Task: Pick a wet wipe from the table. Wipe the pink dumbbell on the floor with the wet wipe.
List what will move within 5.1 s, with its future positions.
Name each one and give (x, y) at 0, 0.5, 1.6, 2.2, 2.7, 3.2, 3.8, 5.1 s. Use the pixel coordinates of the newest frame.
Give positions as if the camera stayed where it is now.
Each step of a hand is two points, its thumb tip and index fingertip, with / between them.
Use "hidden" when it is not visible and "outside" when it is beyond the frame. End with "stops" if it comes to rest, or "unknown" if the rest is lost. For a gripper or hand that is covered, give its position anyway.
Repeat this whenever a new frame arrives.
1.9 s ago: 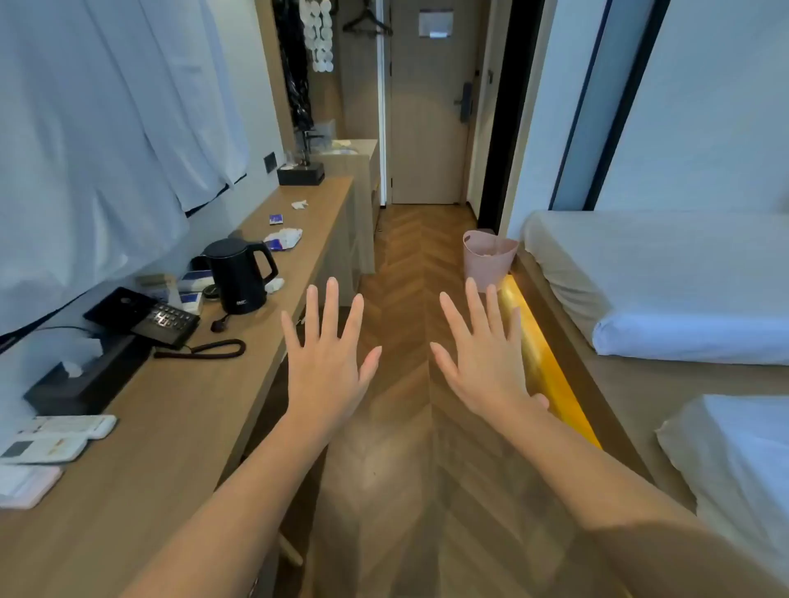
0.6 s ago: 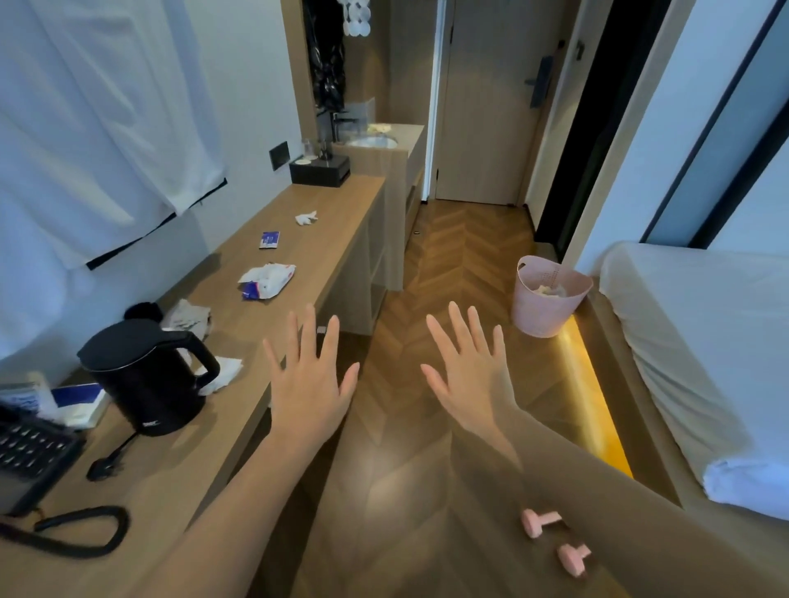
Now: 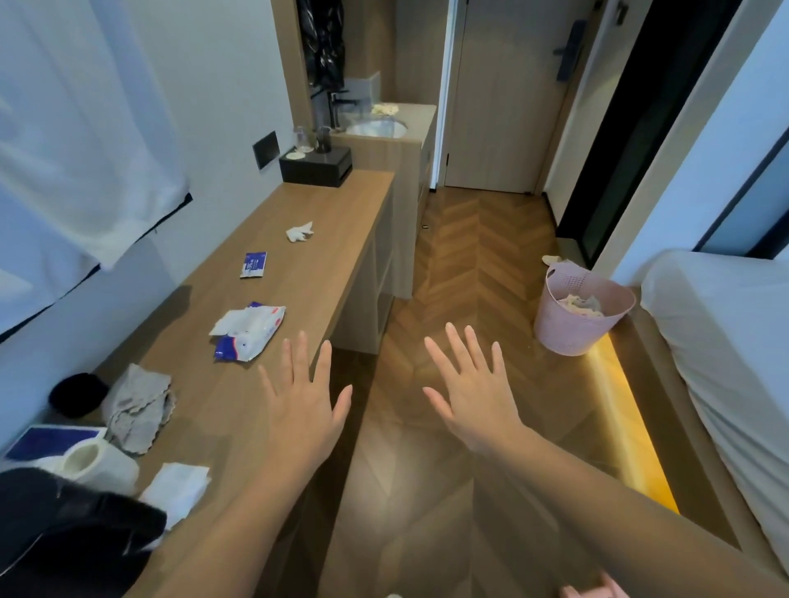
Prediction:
white wet wipe: (250, 327) (250, 327) (250, 327) (250, 326) (252, 307) (293, 287) (393, 286) (747, 421)
left hand: (350, 378)/(323, 332) (321, 324)/(296, 298) (241, 321)/(220, 323) (239, 333)/(235, 334) (234, 310)/(237, 309) (275, 281)/(283, 292) (380, 265)/(381, 275) (741, 392)/(734, 399)
right hand: (423, 382)/(430, 338) (375, 310)/(375, 277) (262, 300)/(246, 290) (251, 310)/(248, 310) (254, 296)/(257, 296) (293, 263)/(294, 265) (406, 269)/(404, 275) (766, 415)/(750, 413)

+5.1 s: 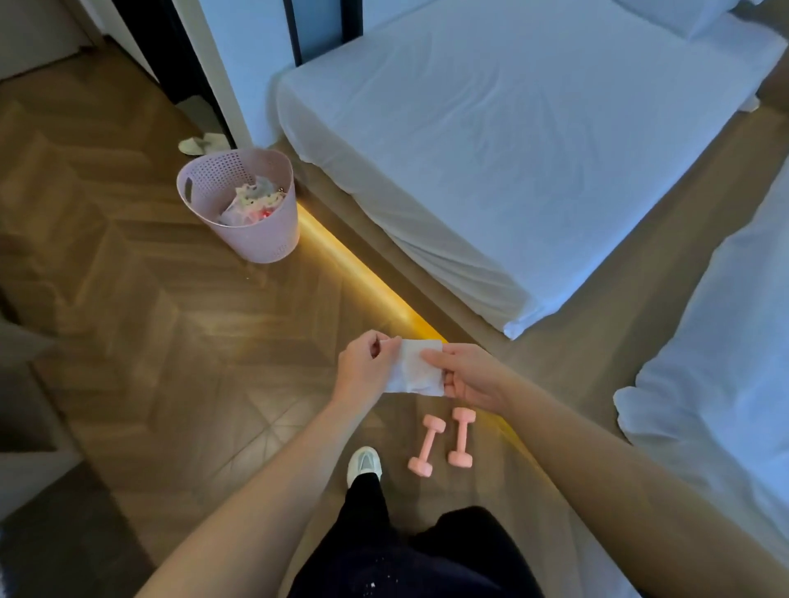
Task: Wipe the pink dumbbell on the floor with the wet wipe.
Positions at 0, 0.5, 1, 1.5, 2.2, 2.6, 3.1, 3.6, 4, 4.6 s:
white wet wipe: (415, 367) (448, 324) (492, 400) (449, 447) (403, 467) (444, 452) (410, 422) (406, 426) (407, 460) (465, 486)
pink dumbbell: (427, 445) (427, 445) (427, 445) (427, 445) (427, 445) (427, 445) (427, 445) (426, 447) (432, 497) (482, 507)
left hand: (395, 338)/(393, 356) (415, 321)/(425, 327) (455, 399)/(470, 408) (416, 464)/(426, 465) (393, 486)/(399, 486) (435, 473)/(441, 473) (422, 444)/(418, 448) (429, 433)/(422, 437) (436, 466)/(420, 481) (482, 498)/(477, 501)
right hand: (424, 356)/(413, 359) (449, 312)/(443, 317) (478, 379)/(473, 391) (435, 438)/(426, 450) (396, 464)/(396, 471) (434, 450)/(434, 458) (406, 420)/(406, 423) (402, 424)/(402, 426) (400, 456)/(406, 461) (457, 485)/(459, 504)

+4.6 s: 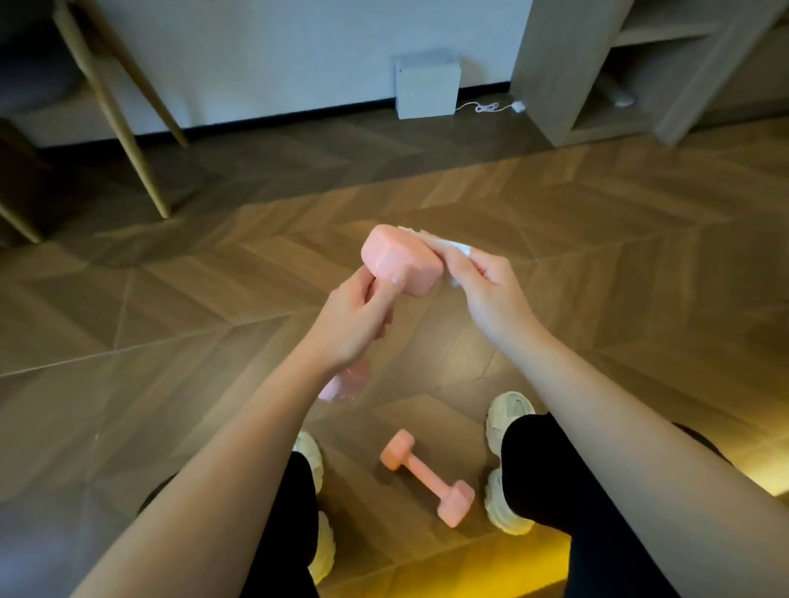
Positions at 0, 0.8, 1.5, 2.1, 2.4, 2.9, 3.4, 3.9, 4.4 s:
white wet wipe: (444, 247) (418, 256) (414, 254) (411, 252) (412, 260) (416, 255) (411, 257) (424, 261) (420, 253)
pink dumbbell: (372, 314) (360, 324) (359, 321) (357, 320) (354, 323) (351, 320) (351, 319) (352, 318) (357, 315)
left hand: (406, 266)/(391, 298) (408, 284)/(402, 315) (402, 282)/(391, 320) (401, 278)/(387, 322) (398, 275)/(380, 321) (387, 269)/(379, 313) (382, 265)/(375, 310) (377, 260)/(376, 305) (395, 269)/(384, 315)
right hand: (446, 254)/(416, 241) (427, 266)/(396, 258) (426, 258)/(397, 255) (426, 258)/(396, 260) (426, 261)/(399, 266) (424, 260)/(400, 269) (426, 261)/(405, 282) (428, 258)/(396, 267) (428, 259)/(398, 254)

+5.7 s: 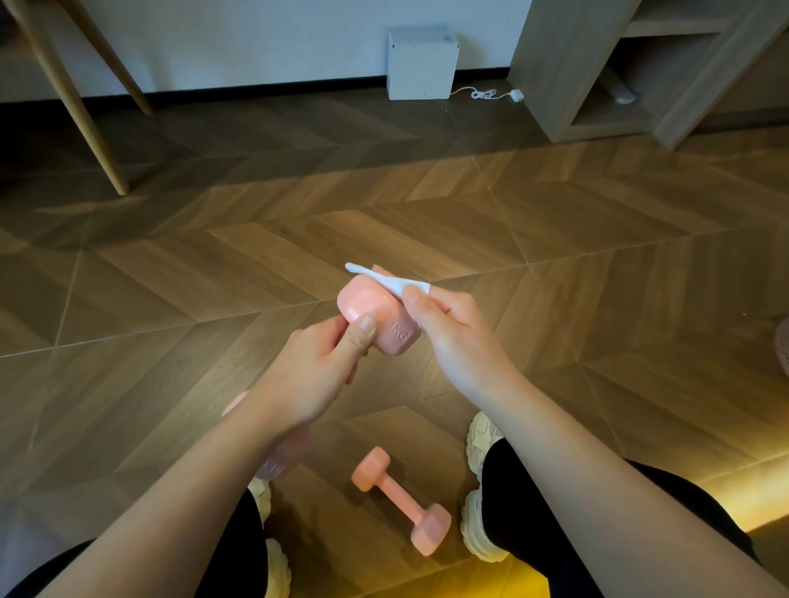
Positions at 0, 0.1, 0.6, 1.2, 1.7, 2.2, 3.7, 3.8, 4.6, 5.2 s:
white wet wipe: (391, 280) (390, 281) (414, 303) (408, 308) (395, 288) (419, 315) (414, 291) (399, 291) (433, 354) (399, 346)
pink dumbbell: (323, 372) (320, 369) (315, 366) (319, 369) (327, 378) (319, 368) (327, 380) (330, 384) (321, 329) (276, 310)
left hand: (370, 313)/(364, 359) (367, 309)/(359, 356) (343, 292)/(349, 344) (349, 296)/(352, 345) (386, 336)/(361, 373) (349, 295)/(341, 358) (361, 312)/(361, 371) (379, 327)/(368, 383) (362, 341)/(355, 317) (271, 249)/(271, 277)
right hand: (408, 288)/(377, 281) (408, 290)/(377, 282) (414, 293)/(383, 313) (414, 300)/(406, 325) (411, 293)/(371, 287) (419, 303)/(384, 308) (416, 299)/(377, 291) (412, 299)/(375, 293) (392, 325)/(383, 323) (346, 326)/(343, 318)

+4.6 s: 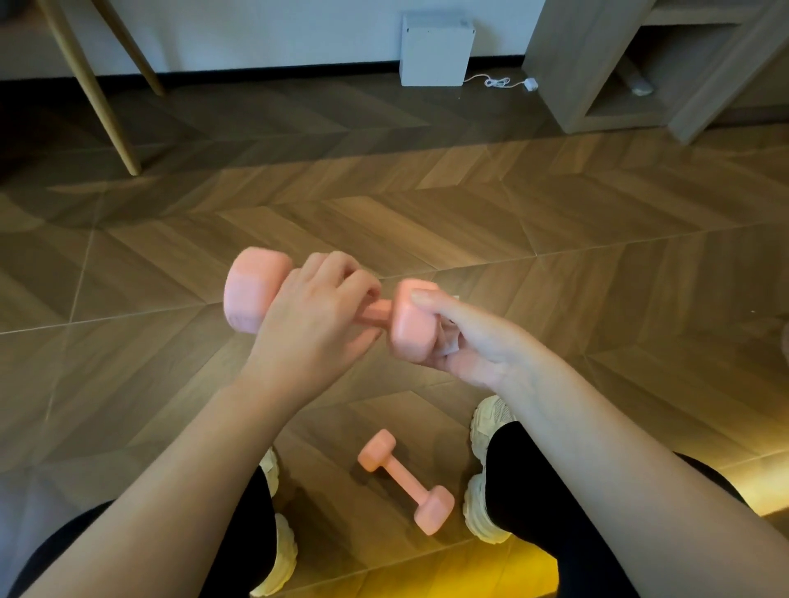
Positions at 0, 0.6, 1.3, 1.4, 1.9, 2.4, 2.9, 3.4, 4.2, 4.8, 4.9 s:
white wet wipe: (449, 333) (416, 323) (369, 313) (374, 321) (379, 318) (387, 312) (387, 314) (398, 323) (389, 320) (390, 331) (381, 339)
pink dumbbell: (339, 306) (297, 284) (279, 288) (282, 289) (287, 288) (284, 286) (273, 285) (285, 288) (288, 287) (292, 285) (289, 291)
left hand: (379, 318)/(373, 295) (293, 225)/(294, 251) (284, 237)/(267, 267) (287, 238)/(272, 266) (294, 241)/(278, 264) (292, 242)/(276, 264) (279, 239)/(263, 265) (290, 245)/(273, 268) (296, 243)/(280, 265) (292, 231)/(284, 257) (284, 232)/(278, 262)
right hand: (410, 303)/(399, 302) (366, 300)/(361, 296) (360, 303)/(341, 300) (357, 322)/(340, 306) (351, 327)/(343, 311) (350, 300)/(344, 311) (344, 322)/(339, 299) (359, 307)/(342, 310) (356, 307)/(347, 303) (359, 311)/(346, 304) (352, 329)/(355, 290)

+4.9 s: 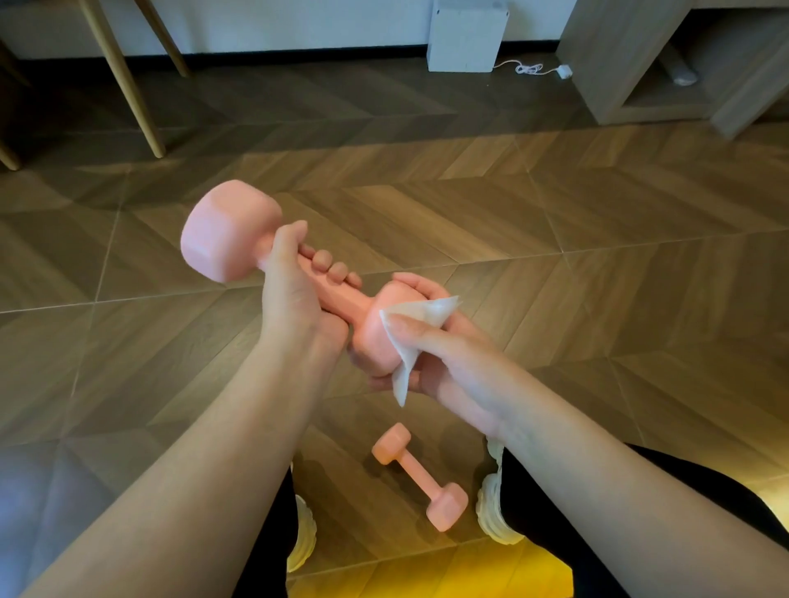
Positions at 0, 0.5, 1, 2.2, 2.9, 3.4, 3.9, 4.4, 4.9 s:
white wet wipe: (411, 337) (413, 327) (423, 327) (417, 338) (420, 334) (409, 329) (423, 328) stops
left hand: (312, 220)/(305, 251) (315, 234)/(304, 260) (322, 230)/(308, 257) (323, 236)/(308, 264) (321, 225)/(314, 255) (317, 234)/(303, 261) (311, 229)/(299, 254) (322, 222)/(316, 246) (309, 224)/(299, 251)
right hand: (382, 326)/(383, 284) (375, 301)/(379, 290) (392, 294)/(377, 301) (379, 307)/(388, 289) (392, 314)/(397, 283) (376, 320)/(381, 303) (395, 301)/(379, 287) (398, 306)/(390, 281) (391, 315)/(387, 270)

